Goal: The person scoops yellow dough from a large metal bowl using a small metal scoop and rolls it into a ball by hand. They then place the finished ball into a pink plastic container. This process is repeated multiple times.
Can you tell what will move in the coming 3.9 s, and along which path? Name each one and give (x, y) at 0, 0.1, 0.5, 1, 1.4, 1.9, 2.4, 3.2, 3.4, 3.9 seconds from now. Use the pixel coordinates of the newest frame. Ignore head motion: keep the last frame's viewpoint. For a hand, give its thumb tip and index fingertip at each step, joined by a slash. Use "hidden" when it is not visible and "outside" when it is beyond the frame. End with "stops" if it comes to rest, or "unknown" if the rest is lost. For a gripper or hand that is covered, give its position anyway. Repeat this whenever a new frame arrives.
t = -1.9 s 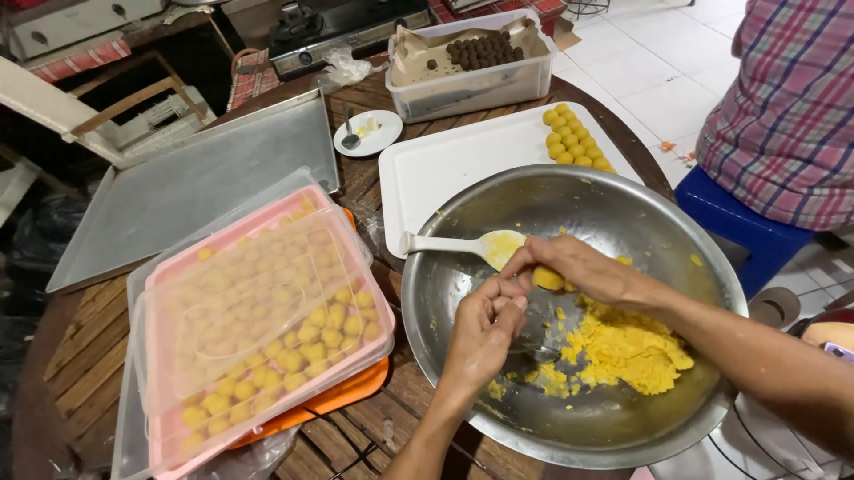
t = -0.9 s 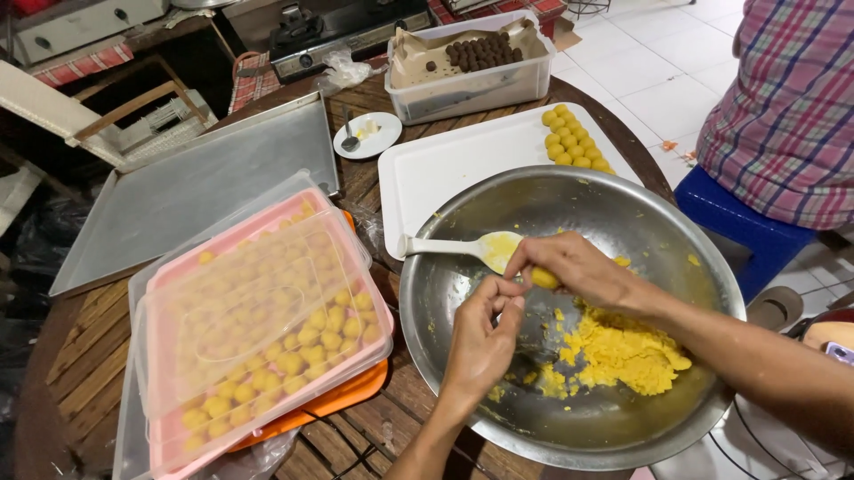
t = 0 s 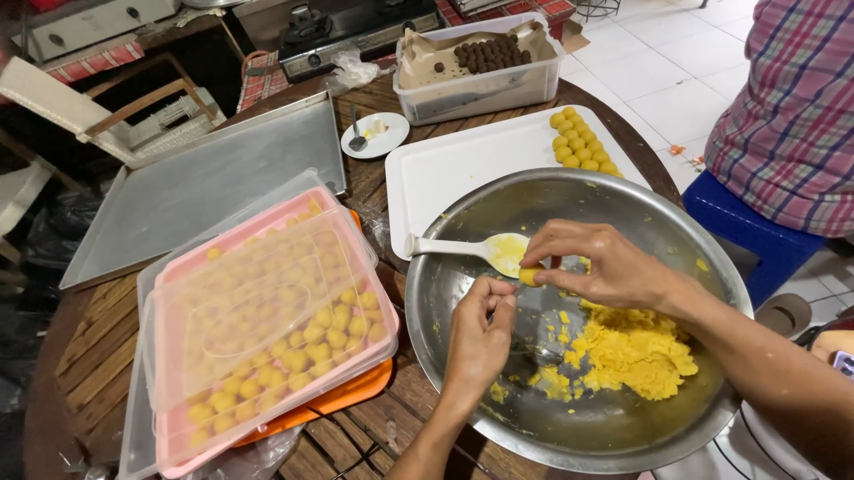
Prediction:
small metal scoop: (514, 289) (513, 288) (515, 288) (518, 287) hidden hidden hidden (536, 299) (535, 297) (531, 292)
yellow dough ball: (530, 277) (529, 275) (532, 273) (536, 274) (543, 278) (553, 283) (557, 280) (559, 287) (557, 288) (551, 292)
left hand: (510, 296)/(517, 296) (510, 295)/(517, 297) (512, 300)/(520, 295) (512, 301)/(519, 294) (538, 307)/(547, 310) (537, 305)/(550, 304) (535, 307)/(544, 313) (535, 307)/(541, 309) (535, 308)/(544, 311) (535, 305)/(538, 306)
right hand: (537, 283)/(522, 269) (537, 285)/(525, 271) (537, 275)/(532, 271) (562, 245)/(552, 245) (523, 257)/(508, 287) (524, 253)/(511, 289) (531, 242)/(510, 269) (535, 247)/(506, 280) (520, 269)/(503, 281) (520, 268)/(523, 297)

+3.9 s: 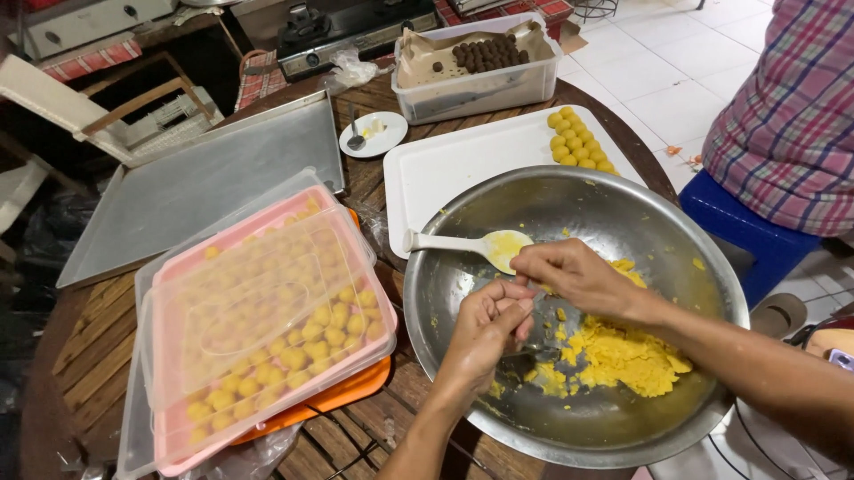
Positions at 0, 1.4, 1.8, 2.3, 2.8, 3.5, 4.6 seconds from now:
yellow dough ball: (547, 288) hidden hidden hidden hidden (537, 266) (562, 273)
left hand: (531, 301)/(534, 302) (515, 293)/(523, 290) (522, 294)/(526, 300) (516, 297)/(524, 295) (516, 290)/(523, 286) (514, 296)/(523, 294) (515, 299)/(523, 300)
right hand: (516, 264)/(519, 293) (520, 258)/(488, 247) (511, 269)/(533, 287) (513, 274)/(511, 285) (521, 270)/(514, 284) (529, 278)/(511, 274) (530, 273)/(515, 274)

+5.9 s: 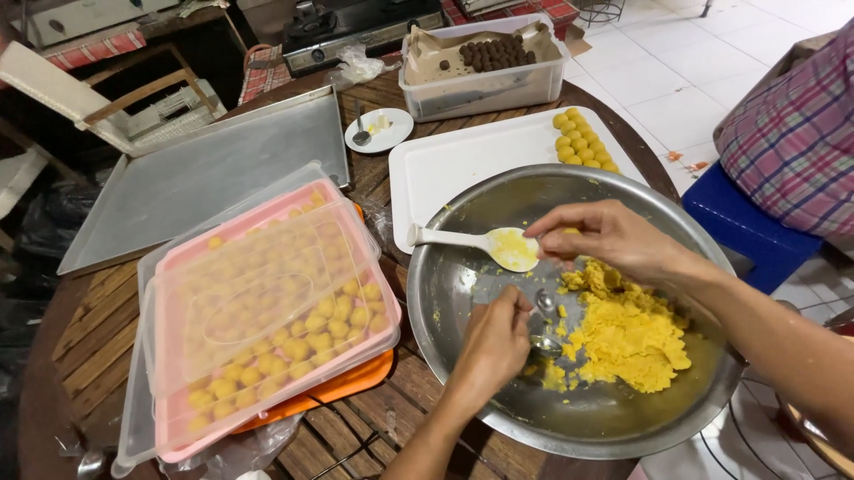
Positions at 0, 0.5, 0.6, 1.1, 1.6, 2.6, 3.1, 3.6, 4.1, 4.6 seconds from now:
translucent plastic lid: (255, 283) (255, 283) (255, 283) (255, 283) (255, 283) (245, 280) (256, 273) (248, 268) (216, 247) (211, 242)
small metal scoop: (538, 305) (529, 313) (527, 315) (519, 322) stops
yellow dough ball: hidden hidden hidden hidden (538, 228) hidden hidden (487, 254) (442, 265) (327, 298)
left hand: (529, 325)/(535, 323) (532, 342)/(538, 336) (531, 344)/(535, 332) (408, 371)/(407, 350) (298, 372)/(295, 359) (246, 342)/(255, 335) (269, 325)/(282, 316) (298, 306)/(273, 305) (210, 271)/(226, 262) (214, 268)/(218, 257)
right hand: (547, 243)/(529, 234) (548, 272)/(527, 268) (553, 272)/(523, 260) (507, 249)/(545, 283) (522, 185)/(524, 236) (465, 234)/(454, 245) (459, 245)/(448, 248) (468, 263)/(452, 260) (405, 289)/(392, 272) (321, 314)/(318, 311)

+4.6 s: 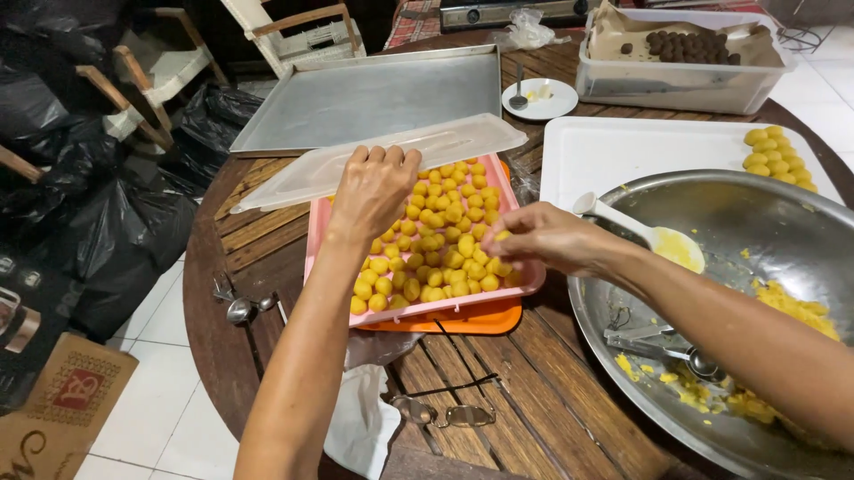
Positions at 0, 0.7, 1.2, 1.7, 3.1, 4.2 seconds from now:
translucent plastic lid: (383, 157) (384, 157) (400, 200) (457, 227) stops
yellow dough ball: hidden hidden hidden hidden (773, 264) (754, 278)
left hand: (393, 179)/(404, 169) (396, 178)/(399, 168) (409, 244)/(418, 242) (503, 308)/(512, 264) (684, 333)/(689, 321) (690, 333)/(689, 322)
right hand: (494, 248)/(487, 246) (413, 204)/(406, 177) (645, 275)/(607, 262) (750, 347)/(737, 310) (800, 255)/(751, 256) (762, 269)/(748, 290)

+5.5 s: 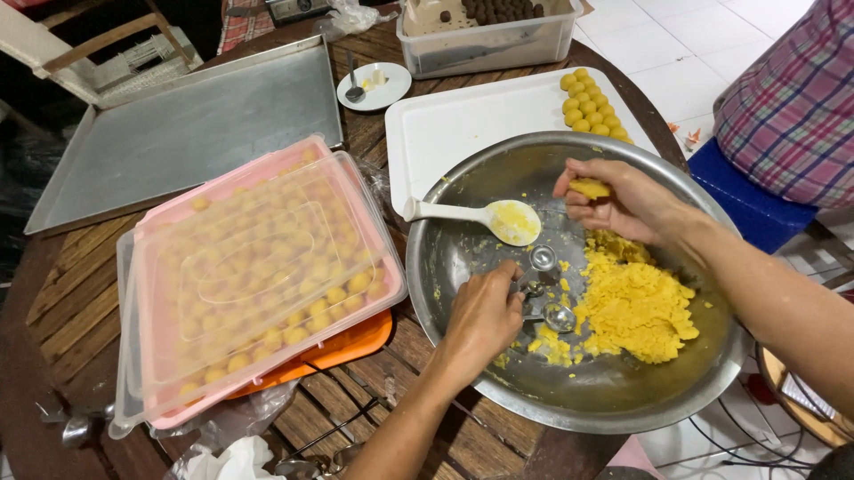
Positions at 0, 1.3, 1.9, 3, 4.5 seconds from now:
small metal scoop: (534, 272) (509, 263) (515, 252) (531, 250) (529, 241)
yellow dough ball: (588, 188) (532, 230) (524, 239) (536, 239) (537, 227)
left hand: (523, 305)/(526, 292) (507, 274)/(520, 264) (496, 267)/(516, 262) (511, 269)/(530, 264) (512, 260)/(528, 253)
right hand: (569, 161)/(558, 190) (541, 251)/(513, 218) (540, 234)/(522, 231) (559, 177)/(508, 218) (540, 202)/(506, 226)

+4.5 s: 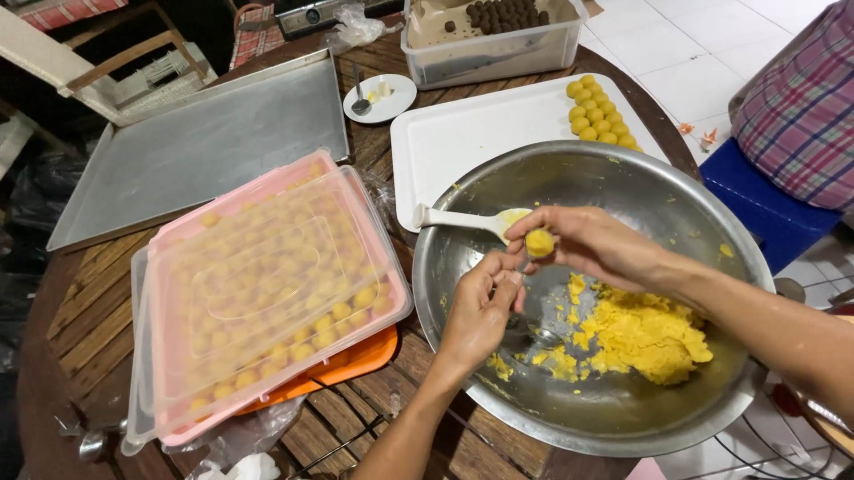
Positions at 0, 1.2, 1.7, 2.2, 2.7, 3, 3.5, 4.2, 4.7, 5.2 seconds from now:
small metal scoop: (524, 264) (545, 284) stops
yellow dough ball: (539, 243) (562, 273) (566, 272) (565, 271) (562, 270) (561, 266) (564, 264) (557, 272) (562, 268) (561, 265)
left hand: (515, 275)/(532, 267) (537, 300)/(552, 299) (540, 300)/(555, 299) (534, 303)/(548, 302) (530, 293)/(546, 291) (530, 294)/(545, 292) (534, 293)/(556, 290) (531, 291)/(546, 287) stops
right hand: (541, 218)/(508, 241) (528, 232)/(561, 295) (522, 234)/(545, 292) (532, 216)/(528, 290) (532, 250)/(509, 265) (543, 215)/(513, 264) (540, 211)/(531, 290) (534, 237)/(513, 262) (540, 215)/(506, 273) (538, 214)/(505, 266)

